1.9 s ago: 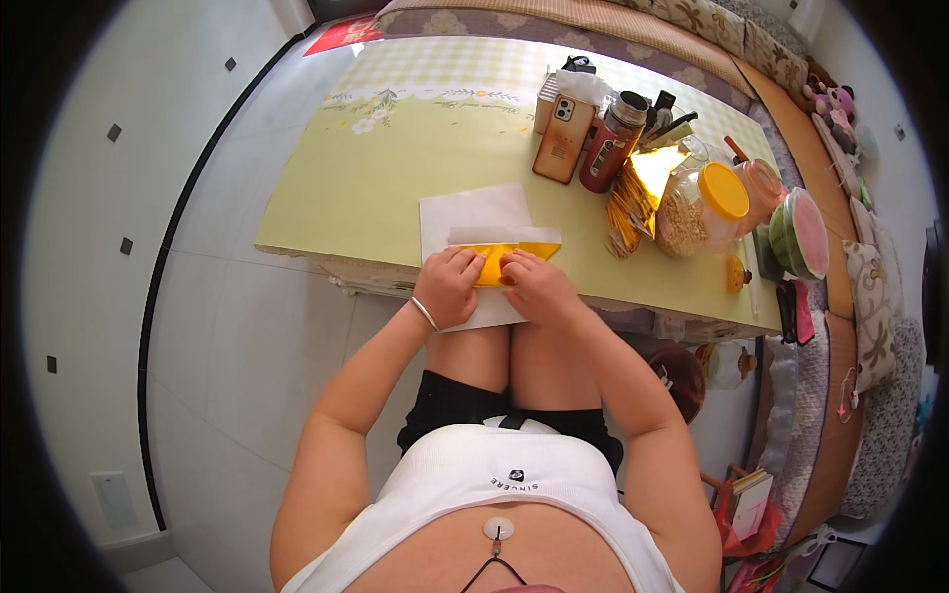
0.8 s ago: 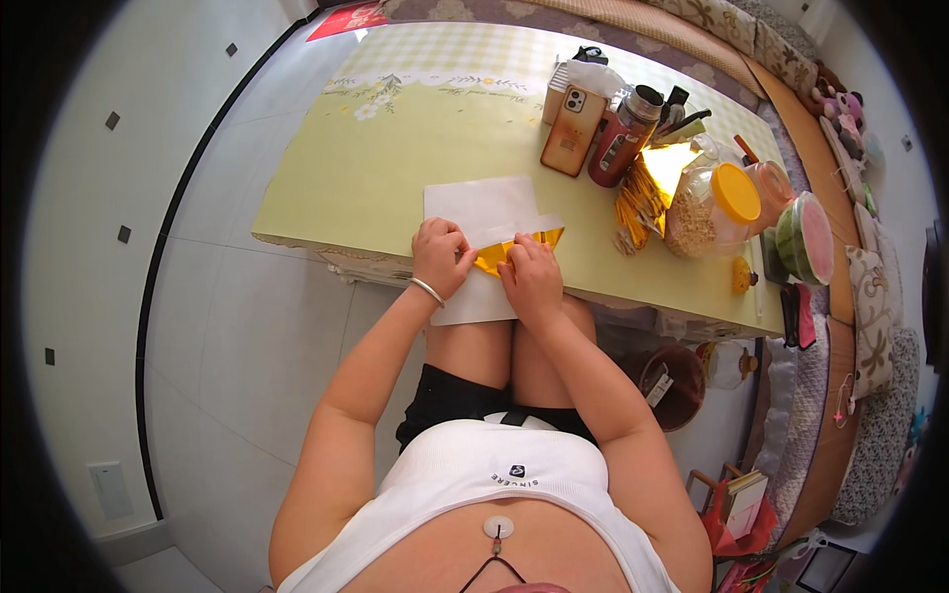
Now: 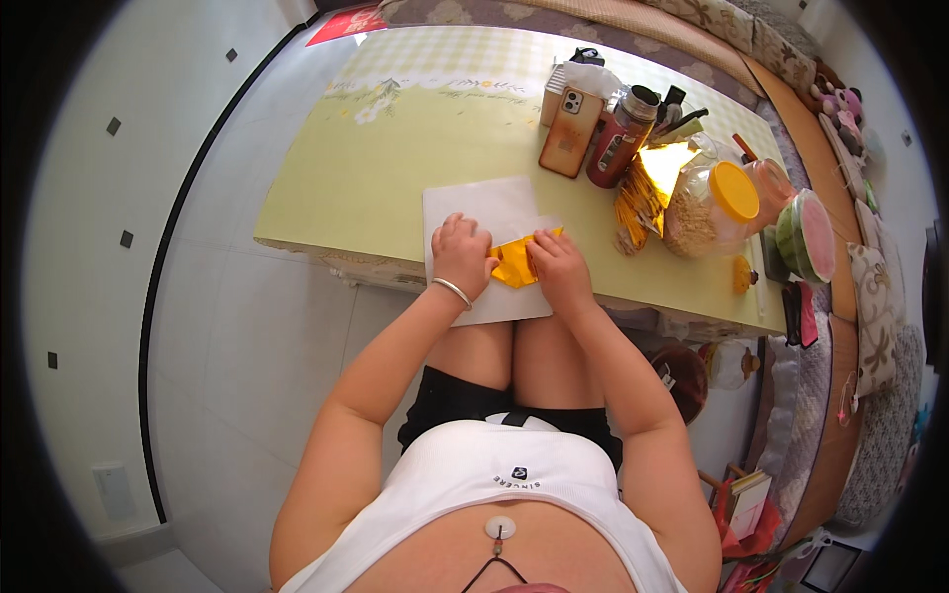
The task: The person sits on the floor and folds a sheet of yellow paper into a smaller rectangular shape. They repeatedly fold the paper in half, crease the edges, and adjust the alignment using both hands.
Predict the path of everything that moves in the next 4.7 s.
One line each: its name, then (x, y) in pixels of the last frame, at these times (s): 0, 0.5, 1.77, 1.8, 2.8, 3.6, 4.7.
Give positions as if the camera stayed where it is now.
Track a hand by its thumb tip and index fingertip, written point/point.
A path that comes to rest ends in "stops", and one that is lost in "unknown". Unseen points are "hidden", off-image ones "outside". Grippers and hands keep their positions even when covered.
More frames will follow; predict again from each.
gold foil paper sheet: (512, 259) (517, 261) (505, 232) (506, 233) (665, 171) (665, 163) (665, 163)
gold foil paper sheet: (489, 225) (489, 225) (489, 225) (489, 225) (489, 225) (529, 268) (476, 246)
stack of white-backed foil sheets: (495, 295) (495, 295) (495, 295) (495, 295) (495, 295) (523, 270) (486, 286)
left hand: (495, 259)/(483, 246) (494, 249)/(493, 246) (449, 239)/(450, 237) (449, 240)/(450, 238) (640, 185)/(638, 191) (484, 244)/(476, 227) (444, 253)/(436, 260)
right hand: (539, 255)/(534, 242) (528, 240)/(517, 225) (553, 241)/(551, 235) (554, 242)/(551, 236) (610, 258)/(611, 252) (598, 275)/(598, 260) (530, 230)/(537, 233)

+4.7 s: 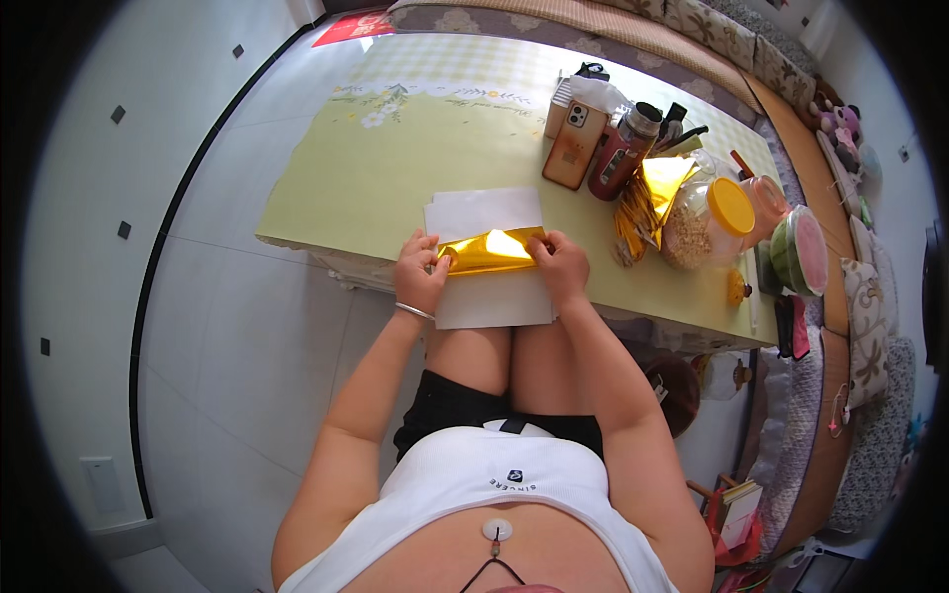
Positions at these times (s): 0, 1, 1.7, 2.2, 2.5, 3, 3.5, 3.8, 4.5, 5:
gold foil paper sheet: (488, 252) (487, 246) (486, 247) (490, 249) (489, 251) (498, 233) (493, 238) (493, 244) (498, 248) (498, 252)
left hand: (446, 260)/(438, 267) (499, 302)/(488, 252) (451, 273)/(435, 237) (445, 248)/(439, 233) (443, 238)/(438, 235) (452, 226)/(453, 223) (448, 230)/(449, 233) (445, 236)/(443, 242) (451, 250)/(437, 253) (451, 253)/(436, 253)
right hand: (531, 239)/(537, 243) (523, 235)/(541, 243) (526, 285)/(541, 250) (541, 243)/(559, 222) (534, 252)/(552, 247) (544, 230)/(543, 232) (535, 227)/(533, 233) (539, 231)/(540, 235) (543, 246)/(546, 252) (546, 256)/(549, 256)

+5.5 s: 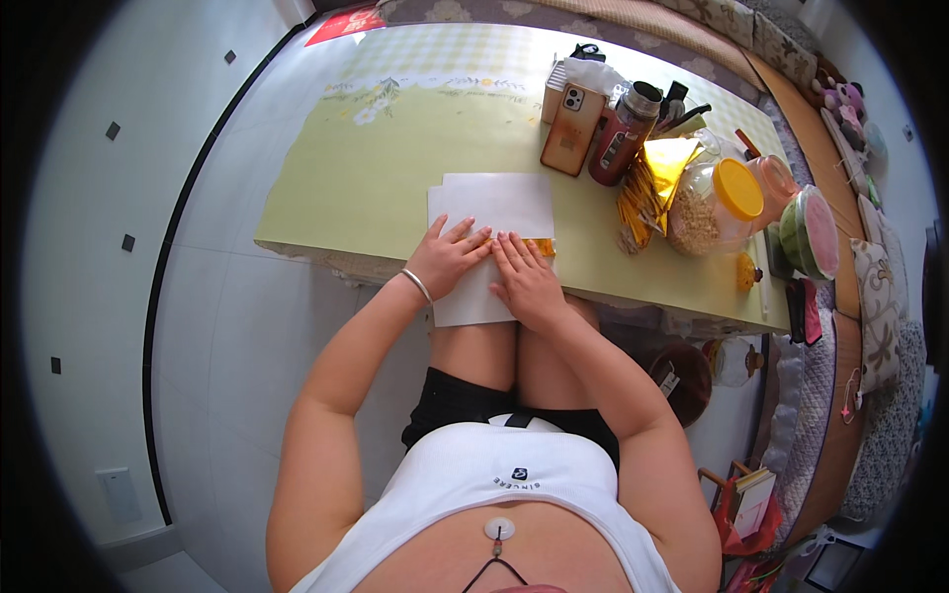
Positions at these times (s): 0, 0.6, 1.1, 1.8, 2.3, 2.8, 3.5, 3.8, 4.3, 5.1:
gold foil paper sheet: (497, 243) (505, 244) (512, 242) (512, 252) (510, 241) (511, 233) (508, 217) stops
left hand: (467, 258)/(491, 241) (483, 264)/(480, 247) (486, 251)/(491, 252) (491, 318)/(502, 274) (485, 265)/(483, 259) (483, 250)/(480, 244) (471, 212)/(464, 202) (526, 263)/(515, 218) (528, 265)/(522, 220) (479, 257)/(476, 214)
right hand: (497, 278)/(497, 243) (549, 256)/(545, 240) (548, 289)/(549, 247) (547, 314)/(535, 287) (550, 259)/(557, 254) (545, 244)/(553, 243) (543, 202)/(555, 208) (545, 202)/(554, 207) (550, 205)/(558, 202) (555, 248)/(544, 226)

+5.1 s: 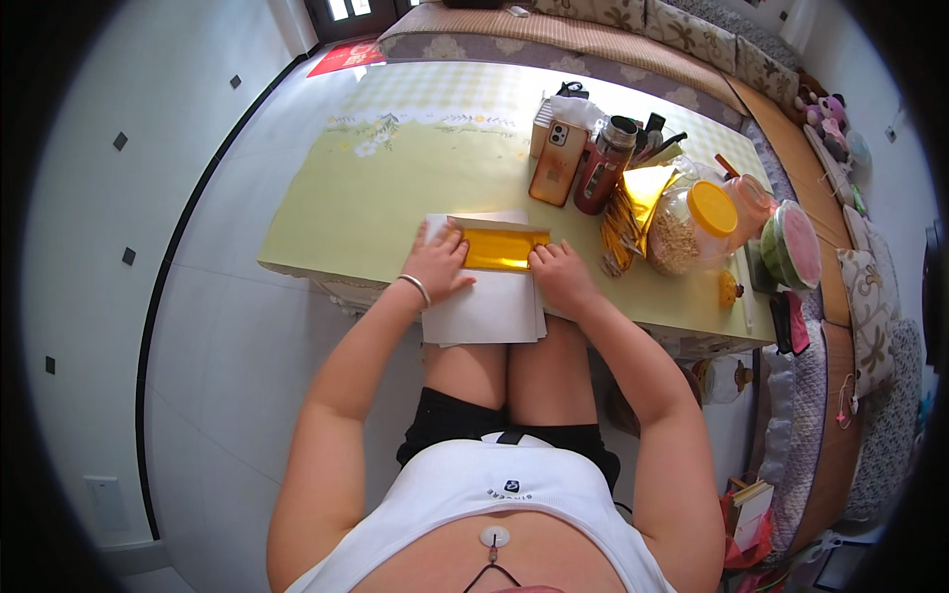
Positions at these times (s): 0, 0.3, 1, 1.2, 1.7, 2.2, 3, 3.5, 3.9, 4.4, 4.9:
gold foil paper sheet: (498, 246) (509, 248) (504, 248) (506, 246) (506, 250) (507, 251) (502, 249) (499, 267) (499, 266) (498, 277) (494, 275)
gold foil paper sheet: (486, 296) (486, 296) (486, 296) (486, 296) (486, 296) (486, 296) (486, 296) (478, 323) (489, 320) stops
left hand: (475, 283)/(472, 243) (499, 309)/(502, 265) (511, 279)/(510, 274) (504, 280)/(507, 274) (509, 288)/(513, 283) (507, 275)/(496, 277) (481, 280)/(477, 269) (464, 298)/(476, 271) (470, 293)/(487, 267) (481, 297)/(484, 293) (464, 285)/(457, 285)
right hand: (545, 275)/(535, 254) (535, 288)/(526, 264) (532, 286)/(535, 277) (536, 287)/(535, 275) (541, 297)/(539, 285) (540, 278)/(552, 283) (488, 310)/(516, 263) (512, 331)/(495, 296) (508, 298)/(510, 281) (522, 295)/(517, 277) (506, 286)/(517, 286)

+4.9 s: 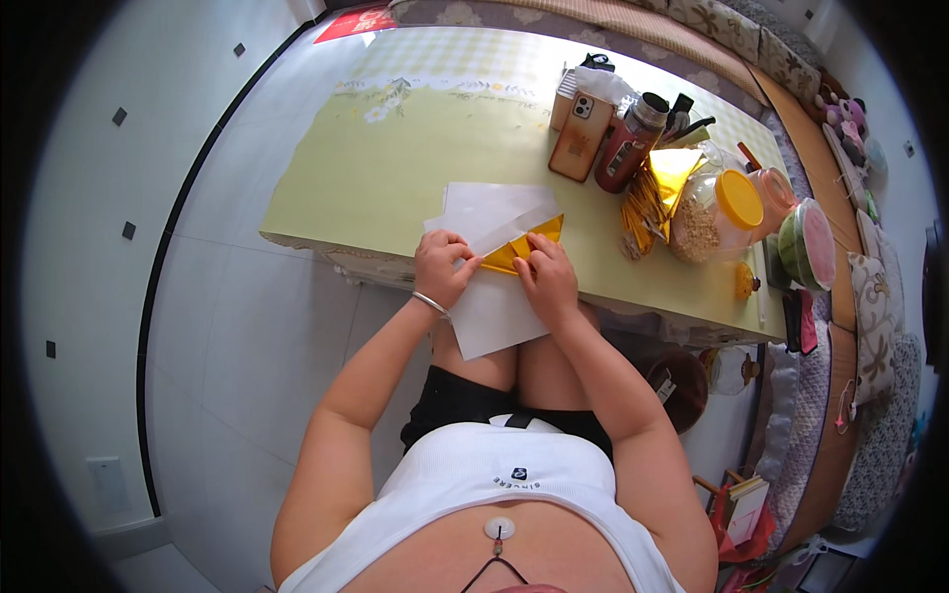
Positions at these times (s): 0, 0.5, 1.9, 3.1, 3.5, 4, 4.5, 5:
gold foil paper sheet: (506, 251) (505, 249) (533, 260) (521, 220) (524, 240) (661, 175) (676, 177) (673, 169)
gold foil paper sheet: (491, 299) (491, 299) (491, 299) (491, 299) (491, 299) (491, 299) (491, 299) (527, 290)
left hand: (474, 259)/(467, 259) (484, 258)/(479, 252) (518, 255)/(517, 246) (464, 235)/(467, 232) (470, 250)/(470, 244) (613, 202)/(607, 208) (653, 191)/(643, 202) (480, 228)/(475, 228)
right hand: (518, 263)/(530, 262) (518, 259)/(528, 256) (538, 239)/(520, 227) (565, 229)/(562, 224) (574, 246)/(569, 241) (704, 238)/(695, 229) (670, 268)/(663, 261) (543, 335)/(521, 291)

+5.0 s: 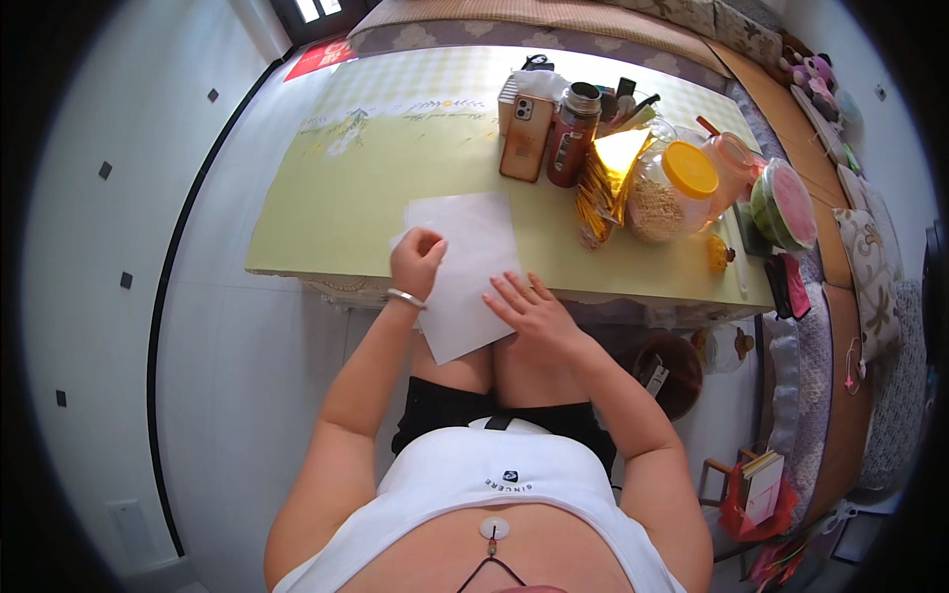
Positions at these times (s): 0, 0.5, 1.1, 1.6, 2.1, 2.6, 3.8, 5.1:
gold foil paper sheet: (464, 289) (413, 279) (425, 239) (424, 237) (427, 237) (428, 238) (443, 241) (439, 267)
left hand: (442, 240)/(439, 240) (420, 273)/(420, 237) (411, 258)/(405, 259) (417, 256)/(403, 248) (416, 255)/(404, 247) (435, 267)/(441, 245) (418, 251)/(413, 240) (429, 271)/(416, 276)
right hand: (516, 335)/(487, 295) (495, 285)/(498, 287) (506, 247)/(511, 245) (502, 239)/(515, 246) (504, 238)/(516, 245) (493, 235)/(504, 207) (499, 241)/(523, 215) (511, 248)/(516, 257)

